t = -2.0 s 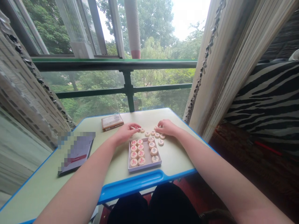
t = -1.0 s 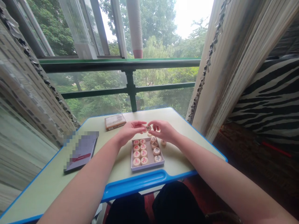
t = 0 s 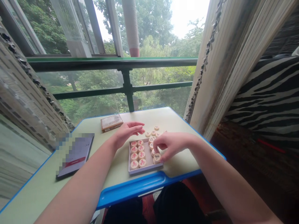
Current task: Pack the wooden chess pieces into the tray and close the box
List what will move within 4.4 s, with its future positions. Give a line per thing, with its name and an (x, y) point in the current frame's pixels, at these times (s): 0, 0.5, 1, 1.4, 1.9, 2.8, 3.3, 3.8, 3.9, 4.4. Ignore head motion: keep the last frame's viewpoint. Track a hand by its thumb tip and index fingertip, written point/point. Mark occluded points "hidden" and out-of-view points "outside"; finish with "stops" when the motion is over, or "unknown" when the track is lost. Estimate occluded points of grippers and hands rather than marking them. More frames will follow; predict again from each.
round wooden chess piece: hidden hidden hidden hidden (161, 126) (147, 136) (145, 139) (145, 142) stops
right hand: (161, 161)/(157, 153) (162, 162)/(159, 155) (159, 160)/(155, 158) (155, 145)/(154, 146) (159, 125)/(158, 125) (146, 138)/(145, 135) (144, 142)/(143, 140) (144, 143)/(143, 142) (144, 142)/(143, 142) (147, 140)/(144, 142)

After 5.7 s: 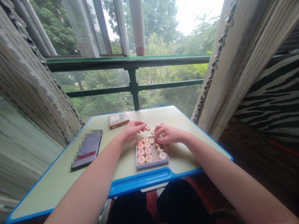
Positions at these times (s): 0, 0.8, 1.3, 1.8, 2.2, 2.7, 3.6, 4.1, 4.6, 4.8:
round wooden chess piece: (148, 129) (148, 129) (148, 129) (148, 129) (148, 129) (148, 129) (148, 129) (141, 129) (141, 126) (147, 123)
left hand: (148, 125)/(148, 126) (148, 128)/(148, 127) (143, 127)/(143, 126) (149, 126)/(150, 128) (148, 128)/(149, 130) (148, 125)/(150, 128) (146, 123)/(148, 128) (139, 127)/(141, 126) (143, 128)/(141, 125) (148, 125)/(147, 121)
right hand: (159, 140)/(154, 143) (158, 136)/(155, 138) (168, 131)/(163, 131) (163, 131)/(161, 127) (174, 134)/(169, 129) (166, 127)/(160, 127) (157, 129)/(154, 128) (159, 129)/(155, 129) (159, 128)/(156, 127) (156, 127)/(153, 124)

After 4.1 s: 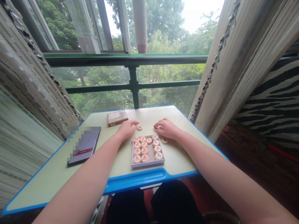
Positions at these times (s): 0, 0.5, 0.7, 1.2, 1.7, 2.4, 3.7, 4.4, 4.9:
round wooden chess piece: (140, 128) (139, 125) (145, 122) (150, 126) (150, 125) (150, 129) (148, 138) stops
left hand: (137, 126)/(139, 125) (141, 126)/(139, 124) (146, 124)/(145, 120) (150, 125)/(152, 120) (150, 125)/(151, 122) (151, 128)/(150, 125) (148, 128)/(147, 129) (142, 129)/(146, 130) (143, 128)/(146, 129)
right hand: (157, 129)/(154, 128) (157, 128)/(154, 126) (154, 127)/(152, 123) (151, 130)/(150, 132) (151, 129)/(154, 129) (152, 131)/(152, 129) (151, 139)/(149, 137) (159, 126)/(156, 127) (156, 128)/(157, 128)

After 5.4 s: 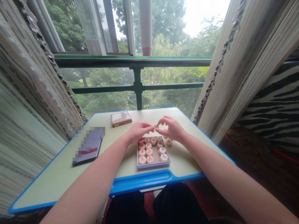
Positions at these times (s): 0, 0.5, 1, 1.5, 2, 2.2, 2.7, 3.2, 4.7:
round wooden chess piece: (156, 127) (155, 128) (155, 129) (156, 129) (156, 141) (154, 146) (154, 145) (154, 146) (154, 148)
left hand: (156, 128)/(155, 131) (155, 127)/(155, 129) (155, 127)/(154, 130) (155, 128)/(153, 131) (152, 122)/(151, 128) stops
right hand: (156, 129)/(159, 126) (157, 130)/(157, 127) (156, 132)/(156, 127) (156, 132)/(157, 128) (155, 145)/(156, 141) (155, 148)/(154, 143) (156, 147)/(155, 143) (156, 149)/(156, 144) (159, 147)/(155, 152)

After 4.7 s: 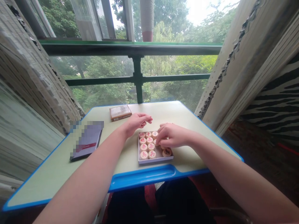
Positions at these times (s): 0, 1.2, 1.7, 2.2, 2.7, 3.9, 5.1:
round wooden chess piece: hidden (168, 126) (167, 127) (157, 139) stops
round wooden chess piece: hidden hidden hidden hidden hidden (168, 126) (160, 130)
right hand: (162, 142)/(157, 147) (171, 128)/(169, 127) (168, 128)/(167, 126) (159, 141)/(157, 136) (158, 142)/(157, 138) (168, 125)/(167, 124) (163, 130)/(160, 127)

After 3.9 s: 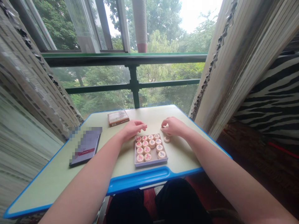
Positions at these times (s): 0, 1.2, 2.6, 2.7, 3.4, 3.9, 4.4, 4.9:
round wooden chess piece: (163, 129) (155, 133) (154, 153) (154, 153) (154, 151) stops
right hand: (163, 129)/(162, 128) (157, 134)/(155, 131) (156, 152)/(154, 154) (156, 154)/(154, 155) (165, 160)/(160, 163) (162, 158)/(158, 161) (160, 157)/(155, 159) (159, 156)/(155, 159)

